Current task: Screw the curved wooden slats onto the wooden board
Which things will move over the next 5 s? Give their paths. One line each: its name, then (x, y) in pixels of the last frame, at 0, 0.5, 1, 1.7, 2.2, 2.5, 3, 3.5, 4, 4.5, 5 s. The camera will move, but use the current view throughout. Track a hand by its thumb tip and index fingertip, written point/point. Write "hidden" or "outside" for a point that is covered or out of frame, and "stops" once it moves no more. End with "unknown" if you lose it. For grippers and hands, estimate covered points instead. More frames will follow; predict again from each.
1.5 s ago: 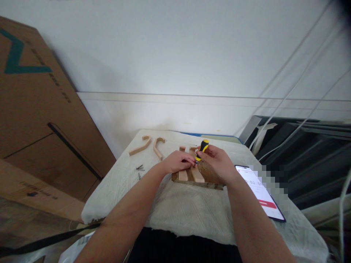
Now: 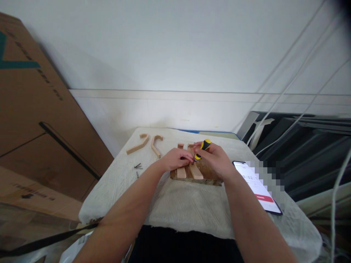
yellow and black screwdriver: (202, 148) (229, 147) (212, 149) (208, 149) (211, 143) (208, 143) (203, 149) (199, 153) (201, 153) (201, 154) (202, 156)
curved wooden slat: (154, 146) (154, 146) (154, 146) (153, 144) (173, 139) (187, 153) (199, 164) (196, 166) (195, 165) (193, 164) (196, 166)
left hand: (188, 163)/(194, 164) (186, 156)/(191, 155) (167, 149)/(167, 155) (154, 144)/(152, 147) (177, 142)/(176, 143) (191, 154)/(190, 157) (196, 162)/(191, 169) (184, 154)/(189, 155) (185, 158)/(189, 163) (186, 159)/(194, 163) (187, 161)/(197, 166)
right hand: (194, 150)/(193, 148) (223, 139)/(220, 146) (205, 148)/(206, 155) (203, 149)/(205, 155) (204, 141)/(203, 145) (199, 142)/(199, 147) (197, 151)/(198, 159) (194, 156)/(193, 157) (193, 151)/(193, 155) (195, 156)/(194, 153) (197, 158)/(196, 156)

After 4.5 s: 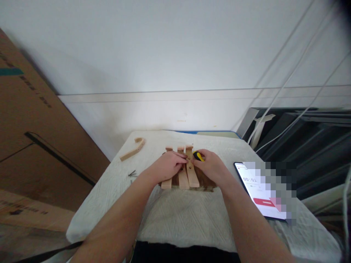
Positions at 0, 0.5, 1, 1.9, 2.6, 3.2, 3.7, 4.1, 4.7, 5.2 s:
yellow and black screwdriver: (199, 157) (200, 159) (201, 158) (211, 149) (115, 166) (131, 168) (218, 132) (240, 142) (204, 162) (202, 164)
small dark screw: hidden hidden hidden hidden hidden hidden (173, 148) (190, 150) hidden hidden
left hand: (183, 164)/(192, 168) (185, 166)/(196, 171) (184, 165)/(195, 170) (176, 161)/(190, 164) (110, 174)/(119, 172) (133, 175)/(133, 177) (175, 150)/(179, 150) (191, 155)/(193, 154) (192, 157)/(191, 161) (190, 159)/(192, 161)
right hand: (193, 159)/(192, 157) (195, 162)/(194, 159) (195, 161)/(195, 159) (203, 143)/(203, 138) (101, 168)/(116, 148) (121, 168)/(132, 155) (216, 119)/(222, 110) (244, 131)/(242, 129) (199, 148)/(197, 156) (197, 151)/(198, 161)

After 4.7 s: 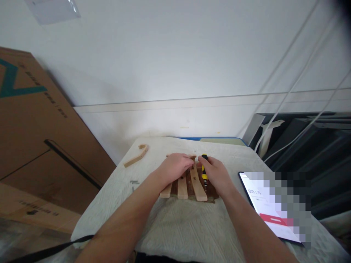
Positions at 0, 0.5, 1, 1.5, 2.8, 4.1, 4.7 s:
yellow and black screwdriver: (205, 172) (202, 174) (205, 174) (206, 171) (213, 161) (207, 153) (208, 153)
left hand: (192, 166)/(192, 170) (190, 167)/(193, 170) (189, 176)/(193, 177) (190, 176)/(194, 171) (192, 177)/(195, 176) (197, 181)/(195, 179) (197, 180)/(195, 179)
right hand: (199, 157)/(198, 165) (197, 160)/(199, 170) (200, 160)/(201, 170) (202, 157)/(203, 166) (212, 148)/(210, 151) (204, 146)/(207, 147) (205, 146)/(208, 149)

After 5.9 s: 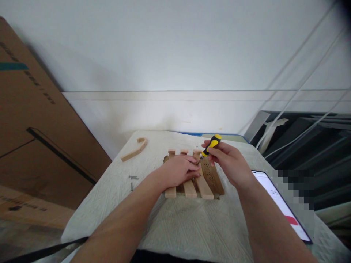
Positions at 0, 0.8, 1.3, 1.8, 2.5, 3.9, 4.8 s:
yellow and black screwdriver: (211, 147) (214, 149) (216, 150) (213, 162) (217, 184) (220, 151) (215, 150)
right hand: (207, 147)/(203, 145) (209, 145)/(209, 142) (206, 149)/(208, 149) (210, 157)/(206, 143) (216, 192)/(211, 182) (208, 148)/(208, 154) (207, 154)/(208, 159)

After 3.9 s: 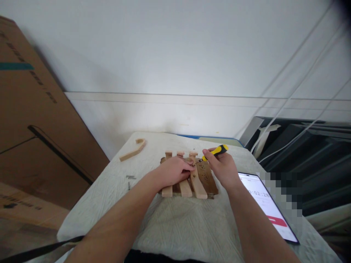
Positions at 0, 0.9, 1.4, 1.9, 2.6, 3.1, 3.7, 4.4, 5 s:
yellow and black screwdriver: (214, 153) (209, 152) (210, 152) (208, 151) (210, 160) (209, 156) (209, 151) stops
right hand: (203, 149)/(204, 155) (202, 155)/(203, 160) (207, 151)/(204, 149) (204, 152)/(205, 152) (211, 161)/(205, 150) (206, 160)/(203, 151) (205, 151)/(206, 150) stops

